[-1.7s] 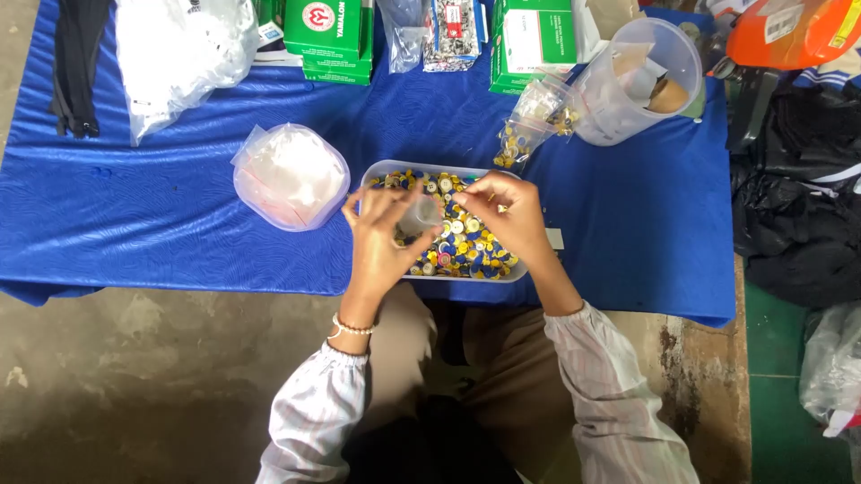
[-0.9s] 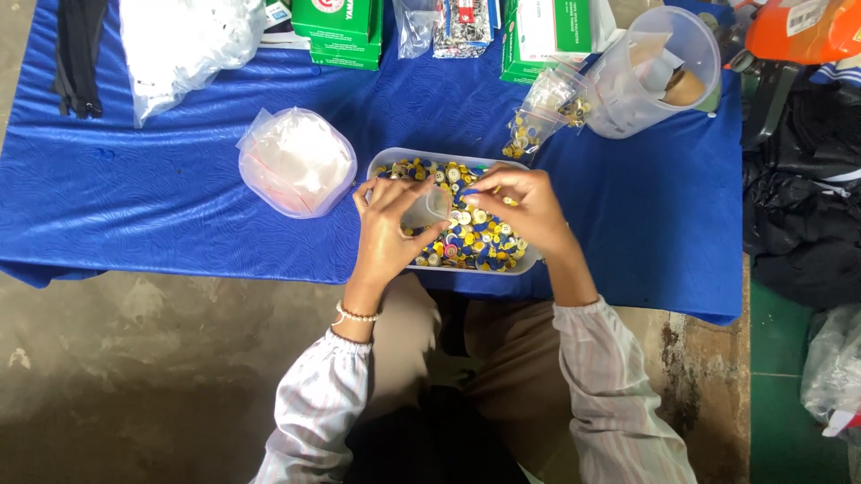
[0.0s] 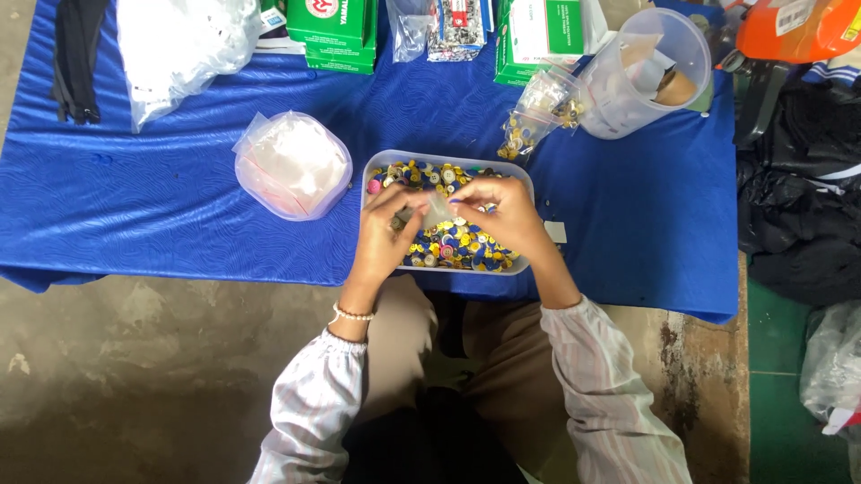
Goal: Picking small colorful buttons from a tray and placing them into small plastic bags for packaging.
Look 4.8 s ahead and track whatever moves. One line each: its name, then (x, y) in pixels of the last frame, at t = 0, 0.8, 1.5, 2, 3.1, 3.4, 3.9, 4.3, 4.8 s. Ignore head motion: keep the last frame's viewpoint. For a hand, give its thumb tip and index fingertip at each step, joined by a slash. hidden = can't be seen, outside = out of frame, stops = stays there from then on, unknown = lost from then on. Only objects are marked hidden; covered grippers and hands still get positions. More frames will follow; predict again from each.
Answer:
small clear plastic bag: (435, 210) (440, 194) (420, 188) (432, 204) (442, 209) (435, 204) stops
left hand: (426, 210)/(434, 196) (443, 202)/(435, 179) (429, 204)/(414, 162) (439, 217)/(426, 158) (447, 224)/(442, 165) (442, 220)/(429, 160) stops
right hand: (452, 207)/(447, 198) (446, 196)/(448, 187) (461, 234)/(463, 236) (466, 195)/(465, 189) (457, 219)/(458, 193) (467, 244)/(463, 247) (469, 232)/(473, 234) (463, 238)/(475, 242) (486, 220)/(480, 216)

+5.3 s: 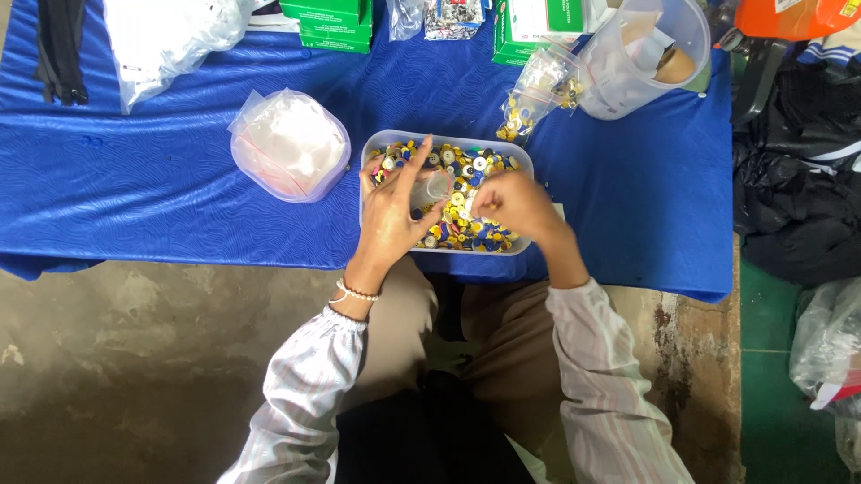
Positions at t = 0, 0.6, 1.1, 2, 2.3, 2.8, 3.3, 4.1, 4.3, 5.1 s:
small clear plastic bag: (433, 188) (441, 189) (436, 190) (421, 179) (421, 179) (387, 167) (394, 174) (383, 175) stops
left hand: (440, 205)/(428, 140) (447, 208)/(441, 144) (443, 207)/(433, 143) (431, 195)/(408, 133) (432, 197)/(409, 135) (404, 185)/(359, 135) (408, 192)/(369, 136) (397, 190)/(343, 139) (396, 191)/(342, 139) (398, 193)/(353, 137)
right hand: (474, 214)/(473, 209) (488, 166)/(484, 151) (479, 188)/(478, 182) (459, 167)/(459, 161) (460, 169)/(458, 167) (437, 156)/(431, 153) (438, 162)/(434, 156) (417, 182)/(418, 176) (418, 182)/(422, 167) (399, 146)/(401, 138)

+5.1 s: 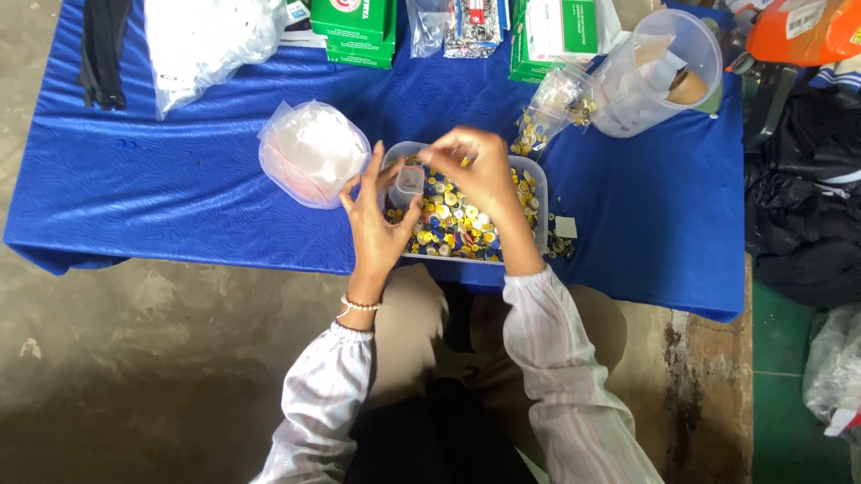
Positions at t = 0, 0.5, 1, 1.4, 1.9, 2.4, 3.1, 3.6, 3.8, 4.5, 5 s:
small blue button: hidden hidden hidden hidden hidden hidden (442, 177) (418, 177) (415, 181) hidden hidden
left hand: (418, 199)/(379, 145) (413, 200)/(364, 149) (427, 204)/(393, 145) (419, 201)/(375, 146) (417, 203)/(373, 145) (417, 199)/(369, 145) (415, 201)/(367, 144) (420, 203)/(382, 146) (421, 202)/(383, 144) (423, 202)/(412, 164) (422, 203)/(398, 151)
right hand: (421, 155)/(423, 148) (430, 173)/(431, 168) (442, 174)/(440, 162) (453, 176)/(450, 170) (442, 166)/(440, 161) (428, 184)/(427, 176) (442, 178)/(438, 175) (424, 181)/(427, 176) (418, 187)/(422, 184) (442, 174)/(454, 171) (442, 226)/(435, 217)

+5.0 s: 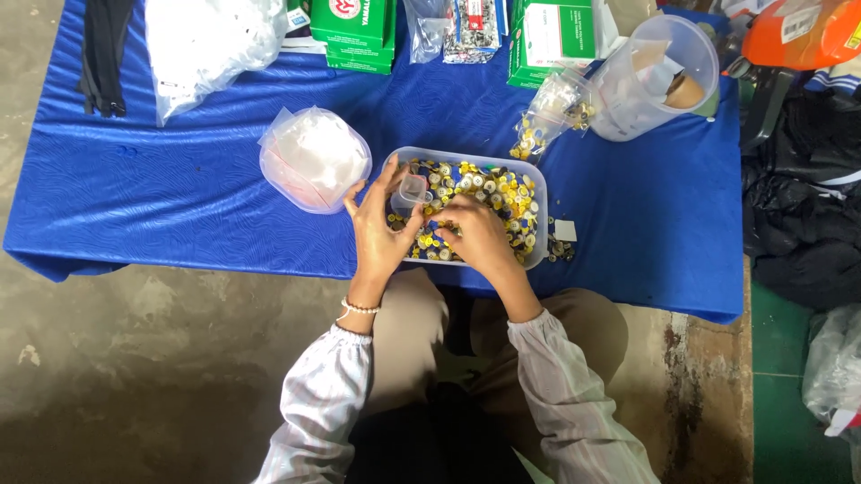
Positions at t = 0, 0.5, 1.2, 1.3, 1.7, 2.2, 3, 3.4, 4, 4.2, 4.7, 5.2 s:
right hand: (441, 230)/(434, 222) (432, 232)/(430, 224) (446, 205)/(444, 201) (445, 228)/(439, 227) (439, 235)/(437, 230) (444, 243)/(444, 237) (447, 224)/(442, 218) (437, 236)/(434, 229) (446, 206)/(445, 202) (434, 204)/(433, 188) (432, 230)/(432, 222) (444, 193)/(442, 187)

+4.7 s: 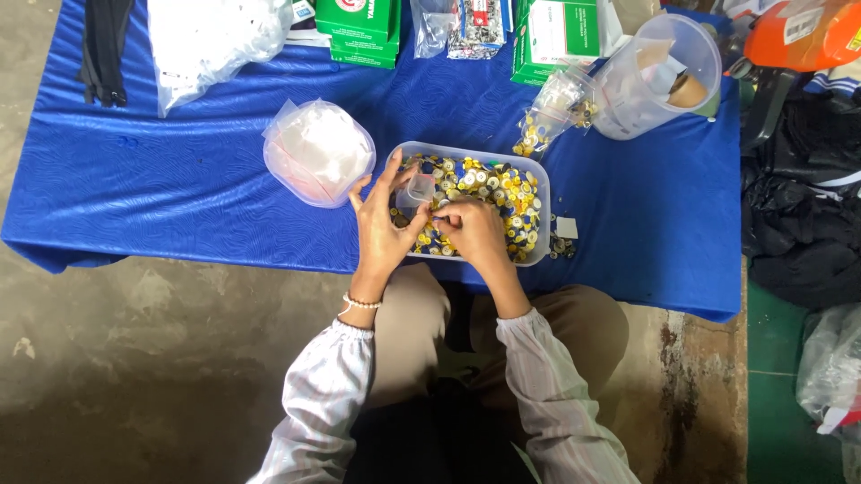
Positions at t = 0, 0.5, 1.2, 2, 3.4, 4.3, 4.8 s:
right hand: (436, 225)/(436, 217) (451, 187)/(448, 182) (454, 230)/(451, 222) (446, 237)/(443, 229) (442, 239)/(442, 234) (442, 228)/(445, 224) (442, 236)/(444, 223)

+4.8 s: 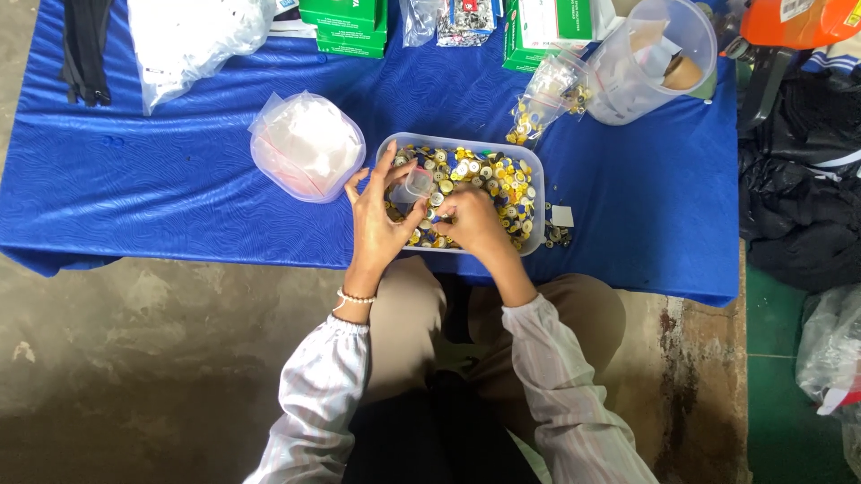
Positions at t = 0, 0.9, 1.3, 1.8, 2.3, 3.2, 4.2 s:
right hand: (436, 228)/(437, 215) (462, 214)/(465, 202) (461, 195)/(466, 187) (416, 176)/(403, 174) (469, 210)/(466, 201) (478, 231)/(481, 225) (466, 238)/(457, 225)

